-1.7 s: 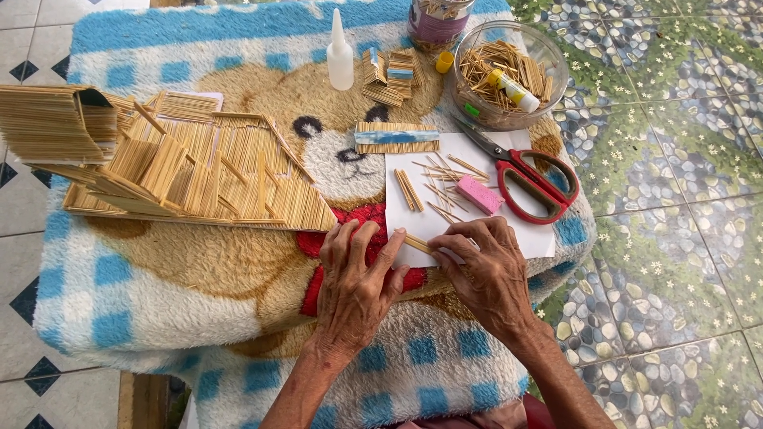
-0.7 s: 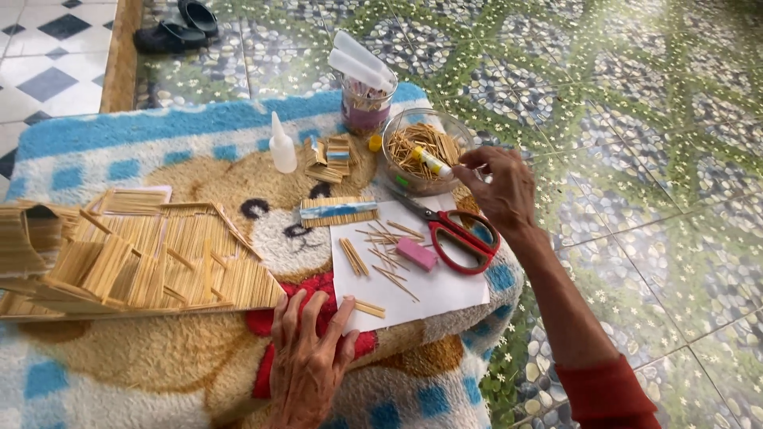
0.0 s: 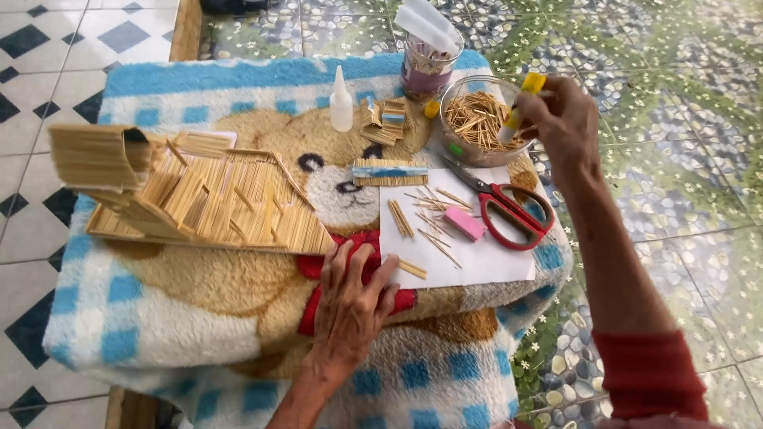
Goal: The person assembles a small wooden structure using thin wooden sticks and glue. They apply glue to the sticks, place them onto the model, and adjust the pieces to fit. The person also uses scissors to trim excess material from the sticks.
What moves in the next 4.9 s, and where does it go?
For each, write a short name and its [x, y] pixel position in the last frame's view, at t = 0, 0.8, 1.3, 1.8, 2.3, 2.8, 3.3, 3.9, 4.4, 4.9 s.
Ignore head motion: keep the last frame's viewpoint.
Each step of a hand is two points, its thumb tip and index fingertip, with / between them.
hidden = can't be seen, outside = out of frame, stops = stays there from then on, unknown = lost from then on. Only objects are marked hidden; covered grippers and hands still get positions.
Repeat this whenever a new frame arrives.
yellow and white glue stick: [521, 108] [412, 253] [405, 258] [419, 269] [415, 259] [418, 260] [412, 263] [413, 261] [405, 254] [406, 256]
left hand: [393, 282]/[393, 255] [389, 285]/[390, 271] [387, 284]/[390, 271] [385, 286]/[390, 273] [386, 286]/[390, 272] [386, 285]/[389, 273] [385, 286]/[390, 274] [385, 285]/[389, 273] [384, 285]/[388, 273] [382, 280]/[388, 267]
right hand: [519, 103]/[524, 93] [407, 257]/[419, 228] [399, 263]/[410, 237] [414, 274]/[418, 250] [411, 267]/[418, 244] [414, 266]/[420, 243] [410, 268]/[417, 243] [413, 268]/[414, 246] [401, 258]/[410, 233] [401, 262]/[409, 238]

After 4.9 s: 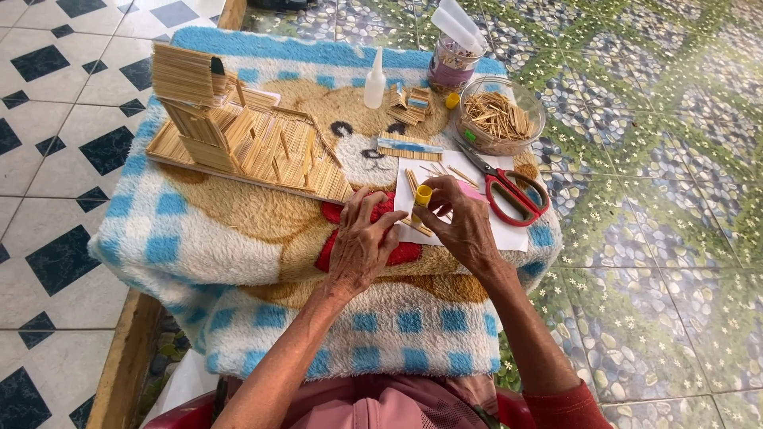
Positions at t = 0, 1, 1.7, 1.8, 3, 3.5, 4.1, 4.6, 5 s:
yellow and white glue stick: [421, 203] [420, 201] [414, 199] [412, 198] [422, 199] [471, 128] [499, 107] [501, 113] [502, 118]
left hand: [396, 226]/[402, 217] [438, 255]/[424, 229] [436, 254]/[421, 238] [436, 255]/[421, 238] [434, 255]/[423, 234] [432, 251]/[428, 230] [435, 229]/[437, 210] [428, 239]/[434, 221] [435, 237]/[430, 211]
right hand: [415, 210]/[425, 190] [415, 209]/[425, 188] [408, 208]/[416, 187] [405, 206]/[414, 186] [416, 205]/[427, 183] [465, 139]/[471, 112] [496, 116]/[502, 104] [495, 102]/[505, 96] [460, 203]/[456, 192]

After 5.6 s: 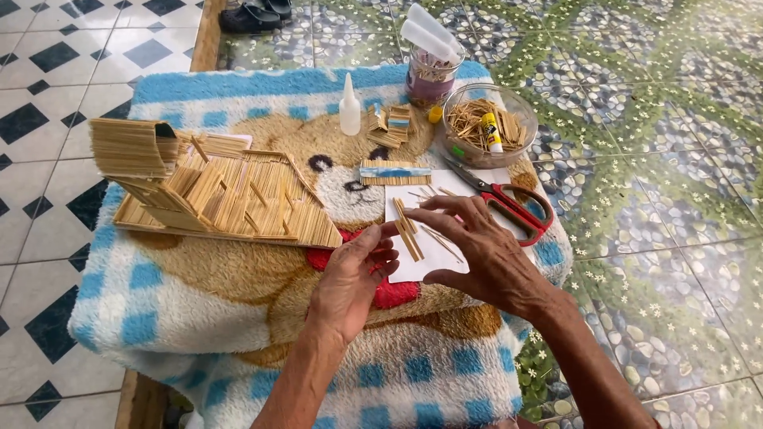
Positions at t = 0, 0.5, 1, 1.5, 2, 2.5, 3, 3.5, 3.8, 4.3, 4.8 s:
thin wooden stick: [414, 242] [418, 251] [424, 252] [366, 217] [355, 273] [347, 286] [302, 178] [287, 188] stops
thin wooden stick: [407, 242] [412, 253] [415, 252] [280, 256] [311, 267] [309, 268] [146, 265] [131, 254] [133, 259] [137, 261] [140, 262]
left hand: [374, 230]/[394, 224] [378, 234]/[400, 233] [378, 237]/[397, 235] [258, 282]/[258, 260] [293, 286]/[284, 268] [305, 296]/[275, 263] [108, 274]/[113, 265] [93, 252]/[104, 246] [94, 251]/[107, 246] stops
right hand: [421, 278]/[410, 211] [422, 277]/[405, 219] [418, 284]/[405, 225] [352, 260]/[341, 200] [338, 321]/[311, 253] [335, 332]/[294, 267] [303, 194]/[245, 162] [280, 189]/[233, 175] stops

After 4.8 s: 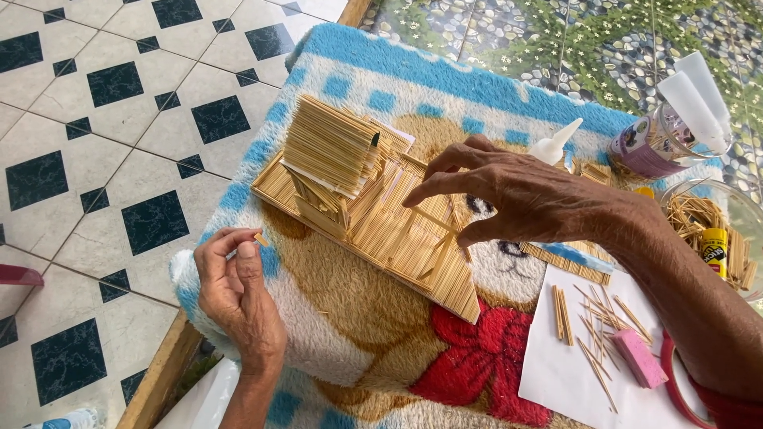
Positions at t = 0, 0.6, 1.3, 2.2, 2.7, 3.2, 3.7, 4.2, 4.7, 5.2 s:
thin wooden stick: [260, 238] [261, 240] [260, 239] [306, 257] [405, 355] [410, 366] [414, 364] [425, 263] [416, 262] [416, 261]
left hand: [241, 245]/[253, 235] [244, 246]/[255, 237] [243, 247]/[255, 238] [238, 274]/[276, 260] [325, 341]/[383, 332] [338, 334]/[393, 334] [342, 341]/[394, 337] [205, 214]/[230, 195] [219, 202]/[236, 189] [226, 202]/[242, 192]
right hand: [461, 245]/[409, 210] [459, 244]/[409, 210] [458, 247]/[409, 210] [426, 313]/[401, 252] outside/[385, 348] [420, 425]/[382, 344] [417, 421]/[387, 350] [438, 306]/[403, 249] [432, 294]/[387, 251] [431, 289]/[386, 249]

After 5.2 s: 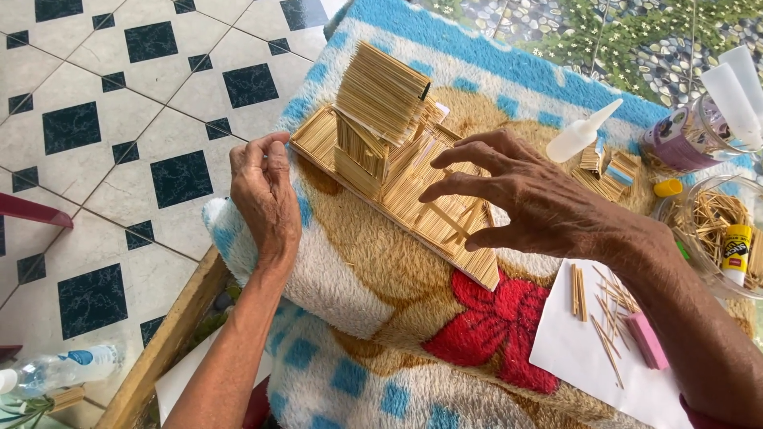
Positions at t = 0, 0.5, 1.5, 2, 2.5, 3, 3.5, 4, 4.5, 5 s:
left hand: [274, 146]/[287, 140] [275, 146]/[289, 140] [278, 146]/[291, 141] [281, 143]/[293, 136] [288, 140]/[300, 139] [290, 142]/[300, 138] [288, 145]/[297, 138] stops
right hand: [463, 245]/[424, 202] [466, 245]/[422, 205] [468, 245]/[421, 197] [512, 233]/[519, 188] [482, 233]/[500, 217] [446, 227]/[465, 213] [452, 222]/[462, 217] [447, 217]/[455, 215] stops

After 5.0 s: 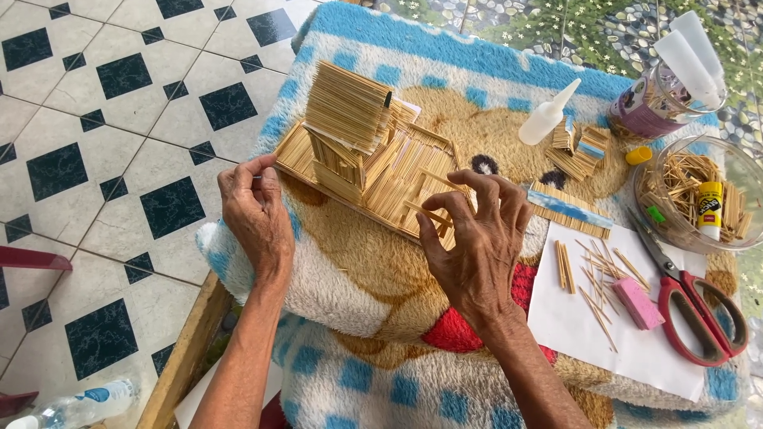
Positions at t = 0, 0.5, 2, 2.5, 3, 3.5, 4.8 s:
right hand: [424, 212]/[432, 212] [469, 189]/[470, 184] [443, 178]/[452, 177] [467, 182]/[467, 181] [486, 199]/[479, 189] [478, 194]/[477, 182] [437, 182]/[444, 177]

